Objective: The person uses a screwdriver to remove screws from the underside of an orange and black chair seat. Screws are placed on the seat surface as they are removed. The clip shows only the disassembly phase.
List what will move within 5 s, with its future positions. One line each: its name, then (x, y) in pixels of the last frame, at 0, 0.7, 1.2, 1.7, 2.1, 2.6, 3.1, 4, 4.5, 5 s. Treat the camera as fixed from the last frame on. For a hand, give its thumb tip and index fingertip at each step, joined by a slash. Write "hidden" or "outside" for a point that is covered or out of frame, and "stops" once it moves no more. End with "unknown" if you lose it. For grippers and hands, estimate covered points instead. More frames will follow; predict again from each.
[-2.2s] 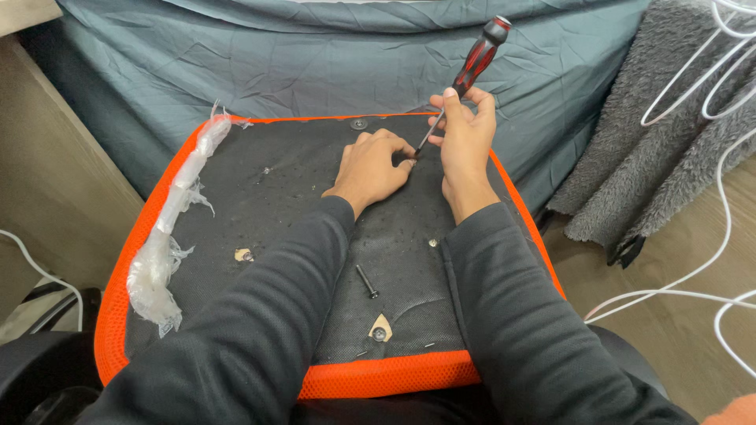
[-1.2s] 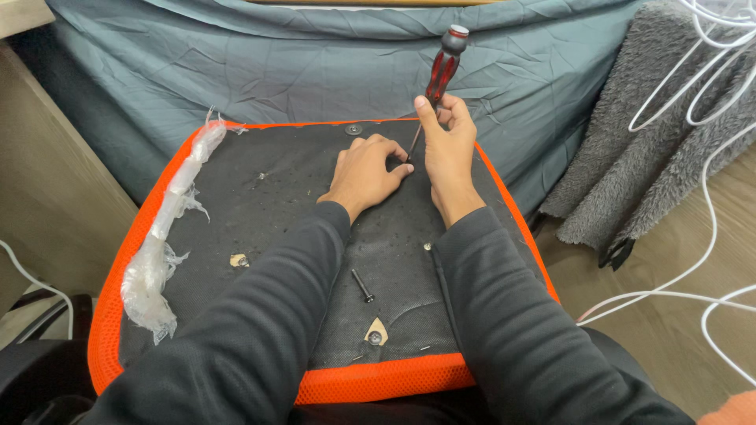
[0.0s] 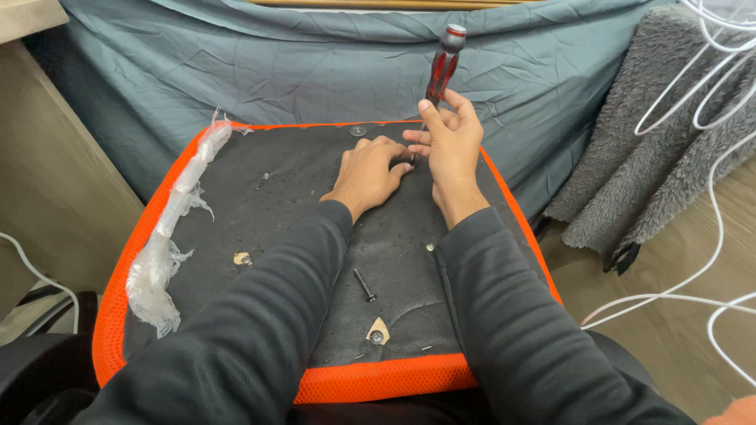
red and black screwdriver: (438, 80) (438, 83) (438, 80) (455, 89) (474, 98) (500, 120) (491, 123) (491, 118) (489, 115) (485, 113)
right hand: (424, 102)/(439, 91) (417, 106)/(429, 97) (421, 104)/(430, 95) (428, 100)/(426, 103) (449, 97)/(444, 102) (475, 113)/(470, 112) (466, 120)/(463, 121) (468, 113)/(467, 117) (465, 113)/(463, 113) (461, 112)/(459, 113)

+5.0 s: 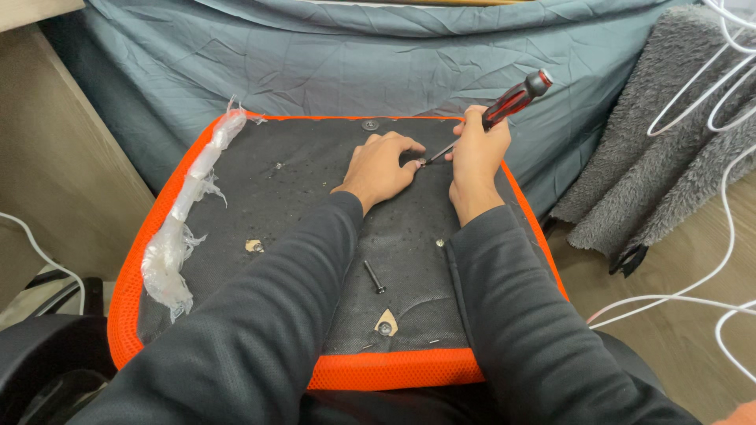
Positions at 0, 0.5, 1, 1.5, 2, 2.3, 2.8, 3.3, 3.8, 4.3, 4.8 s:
left hand: (420, 164)/(422, 151) (419, 165)/(420, 158) (417, 164)/(417, 158) (421, 164)/(413, 160) (421, 167)/(410, 168) (419, 166)/(419, 156) (418, 168)/(419, 157) (418, 169)/(418, 159) (416, 170)/(410, 165) (418, 169)/(410, 163) (418, 168)/(415, 153)

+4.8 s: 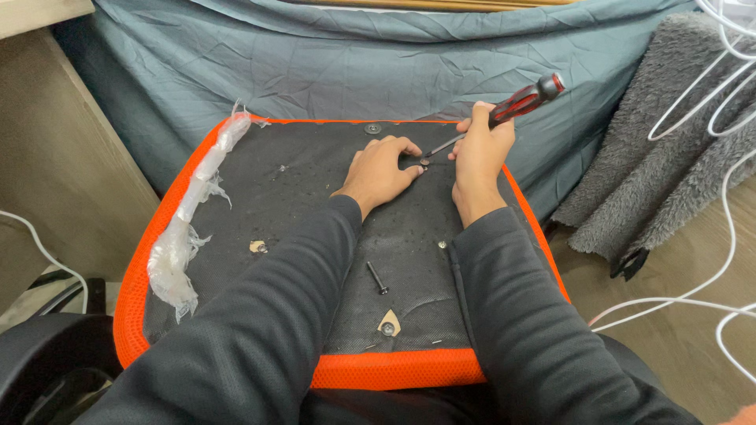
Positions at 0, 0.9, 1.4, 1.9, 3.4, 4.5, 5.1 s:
red and black screwdriver: (503, 112) (488, 106) (489, 106) (493, 103) (504, 96) (449, 155) (448, 152)
left hand: (421, 170)/(418, 155) (418, 166)/(421, 152) (414, 163)/(419, 152) (420, 155)/(432, 145) (432, 169)/(426, 162) stops
right hand: (481, 105)/(480, 108) (467, 95)/(463, 106) (469, 97)/(467, 106) (469, 94)/(474, 95) (480, 96)/(487, 93) (441, 169)/(451, 143) (449, 144)/(446, 136)

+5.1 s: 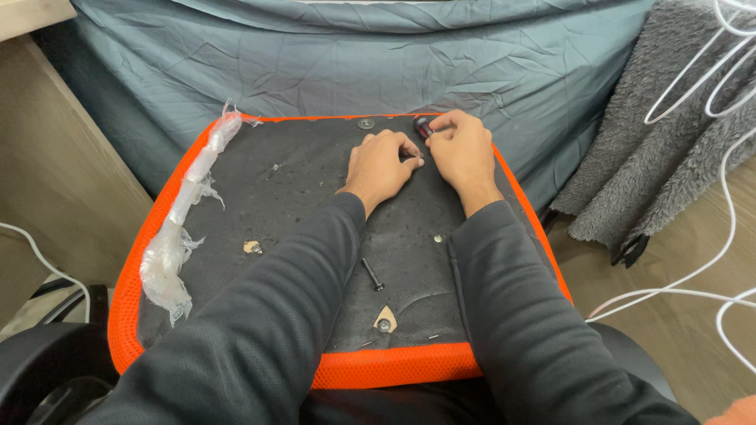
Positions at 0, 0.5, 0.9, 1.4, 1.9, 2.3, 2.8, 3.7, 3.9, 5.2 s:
right hand: (439, 134)/(436, 127) (439, 130)/(432, 128) (446, 136)/(436, 127) (446, 135)/(440, 124) (446, 139)/(447, 117) (446, 140)/(450, 117) (443, 140)/(445, 121) (444, 137)/(440, 126) stops

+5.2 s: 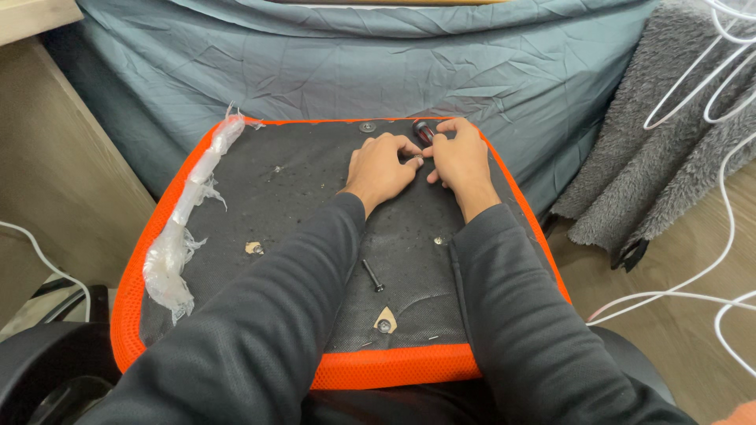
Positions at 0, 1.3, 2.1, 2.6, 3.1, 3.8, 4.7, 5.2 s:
red and black screwdriver: (438, 145) (441, 148) (433, 137) (460, 112) (435, 123) (428, 126) (339, 129) (302, 138)
long black screw: (419, 157) (376, 133) (384, 162) (363, 170) stops
left hand: (422, 163)/(415, 156) (388, 125)/(386, 127) (384, 164)/(390, 149) (347, 150)/(358, 129) (376, 170)/(368, 140) (385, 184)/(365, 146) (273, 168)/(264, 141) (276, 169)/(287, 161)
right hand: (441, 140)/(441, 128) (451, 121)/(449, 118) (428, 130)/(442, 126) (453, 109)/(456, 112) (430, 115)/(442, 106) (427, 103)/(433, 126) (340, 97)/(336, 119) (281, 111)/(293, 134)

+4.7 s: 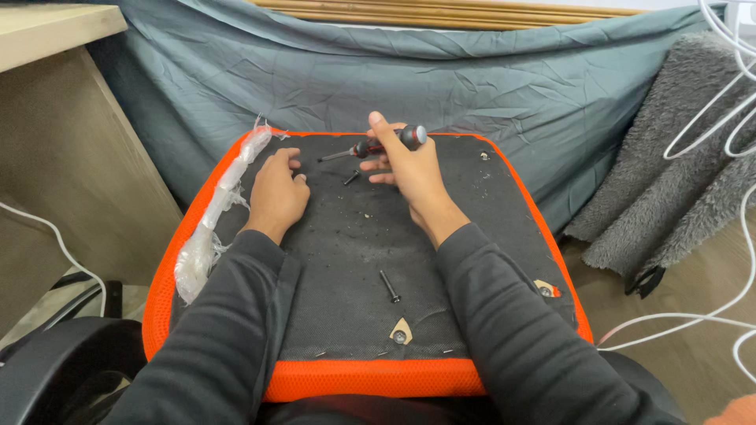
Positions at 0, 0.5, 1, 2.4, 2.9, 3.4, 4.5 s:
red and black screwdriver: (372, 146) (338, 154) (344, 136) (338, 111) (324, 99) (324, 104) (329, 110)
left hand: (302, 179)/(295, 153) (306, 181)/(316, 174) (327, 171)/(327, 160) (315, 171)/(322, 155) (318, 165)/(320, 157) (309, 165)/(315, 154) (307, 170)/(314, 162)
right hand: (377, 118)/(369, 137) (323, 128)/(329, 149) (319, 125)/(340, 122) (310, 101)/(346, 74) (317, 94)/(338, 44) (309, 104)/(343, 55) (322, 92)/(349, 56)

